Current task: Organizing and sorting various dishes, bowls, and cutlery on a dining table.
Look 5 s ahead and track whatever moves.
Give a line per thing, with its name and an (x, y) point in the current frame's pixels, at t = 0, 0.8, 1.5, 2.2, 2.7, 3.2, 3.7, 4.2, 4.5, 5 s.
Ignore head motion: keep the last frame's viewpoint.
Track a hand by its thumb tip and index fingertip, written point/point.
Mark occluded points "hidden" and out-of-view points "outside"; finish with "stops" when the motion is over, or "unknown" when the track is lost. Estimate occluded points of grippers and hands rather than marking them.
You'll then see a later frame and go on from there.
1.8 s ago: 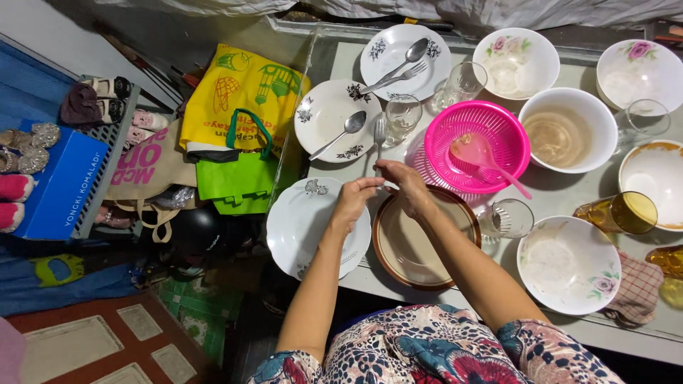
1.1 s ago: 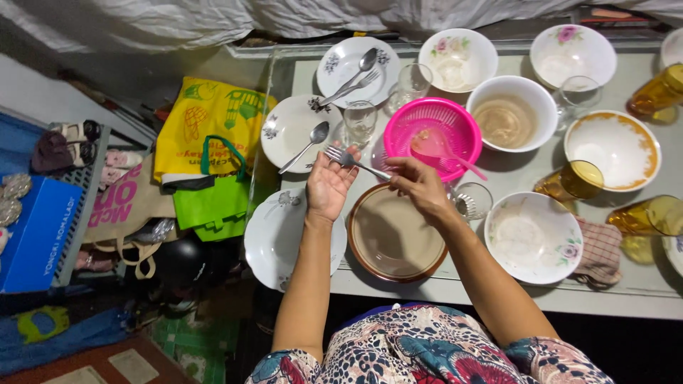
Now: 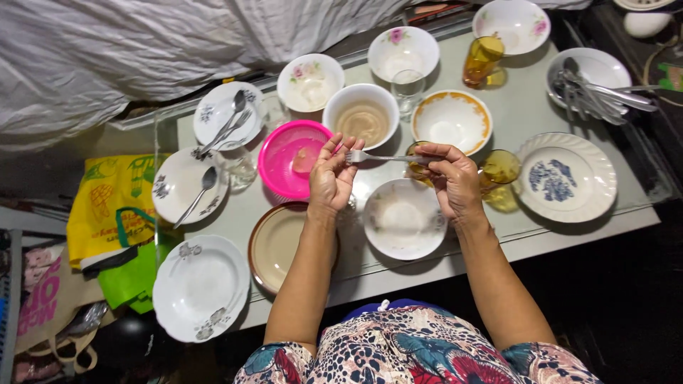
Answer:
metal fork: (393, 158) (507, 145) (569, 128) hidden hidden hidden hidden hidden hidden hidden
metal spoon: (196, 197) (196, 197) (196, 197) (196, 197) (196, 197) (196, 197) (215, 201) (219, 185) (221, 190) (248, 181)
left hand: (341, 154)/(340, 135) (473, 123)/(469, 98) (527, 86)/(519, 93) (462, 87)/(481, 86) (280, 134)/(301, 115) (169, 213)/(182, 199) (213, 214)/(215, 210) (228, 202)/(217, 193) (233, 195)/(222, 182) (180, 183)/(200, 165)
right hand: (432, 164)/(427, 148) (558, 165)/(555, 152) (579, 157)/(581, 146) (537, 128)/(541, 112) (408, 125)/(404, 106) (277, 173)/(266, 163) (264, 187)/(256, 183) (266, 192)/(260, 188) (252, 205)/(247, 198) (289, 177)/(284, 172)

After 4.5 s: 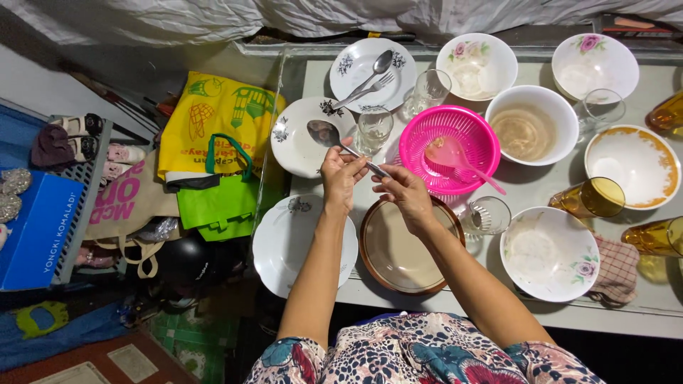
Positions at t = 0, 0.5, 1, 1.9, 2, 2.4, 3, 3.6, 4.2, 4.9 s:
metal spoon: (348, 149) (399, 154) (503, 160) (656, 204) (671, 207) outside outside outside hidden hidden
left hand: (363, 159)/(351, 141) (339, 135)/(359, 120) (433, 133)/(463, 130) (609, 183)/(628, 154) (626, 185)/(644, 153) (660, 189)/(669, 156) outside outside (662, 119)/(664, 104) (346, 122)/(347, 109)
right hand: (384, 179)/(378, 169) (454, 167)/(446, 159) (558, 187)/(560, 170) outside outside outside outside outside outside (496, 127)/(468, 114)

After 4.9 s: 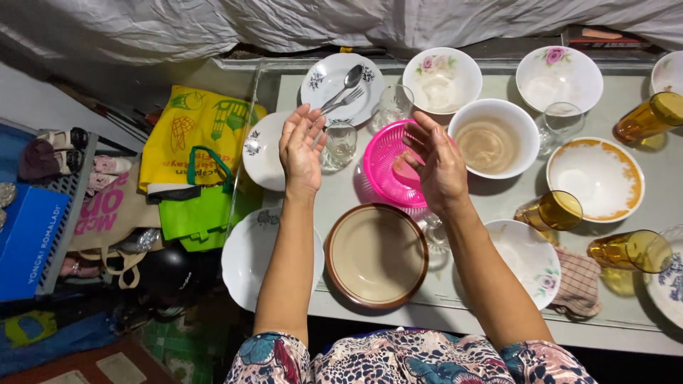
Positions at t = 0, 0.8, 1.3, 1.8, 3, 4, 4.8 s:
metal fork: (339, 103) (344, 96) (341, 105) (347, 77) (520, 168) (679, 224) outside
left hand: (302, 120)/(306, 107) (333, 106)/(338, 97) (327, 107)/(330, 107) (349, 94)/(345, 80) (460, 118)/(493, 128) (654, 159)/(659, 164) outside
right hand: (438, 127)/(417, 115) (389, 120)/(380, 111) (400, 123)/(389, 114) (404, 119)/(388, 110) (563, 205)/(575, 187) outside outside

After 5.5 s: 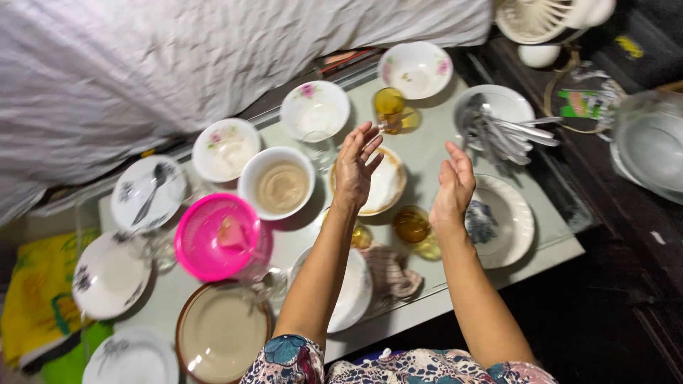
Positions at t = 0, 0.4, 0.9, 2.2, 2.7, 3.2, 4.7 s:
metal spoon: (150, 195) (150, 195) (150, 195) (148, 193) (217, 226) (223, 229) (372, 210)
left hand: (357, 133)/(367, 125) (213, 173)/(219, 158) (87, 253)/(93, 240) (137, 228)/(135, 220) (188, 254)/(190, 235) (231, 232)/(228, 229) (324, 197)/(321, 176)
right hand: (443, 163)/(448, 144) (322, 169)/(320, 151) (198, 213)/(191, 204) (192, 214)/(191, 209) (232, 201)/(219, 195) (246, 232)/(246, 220) (410, 209)/(411, 191)

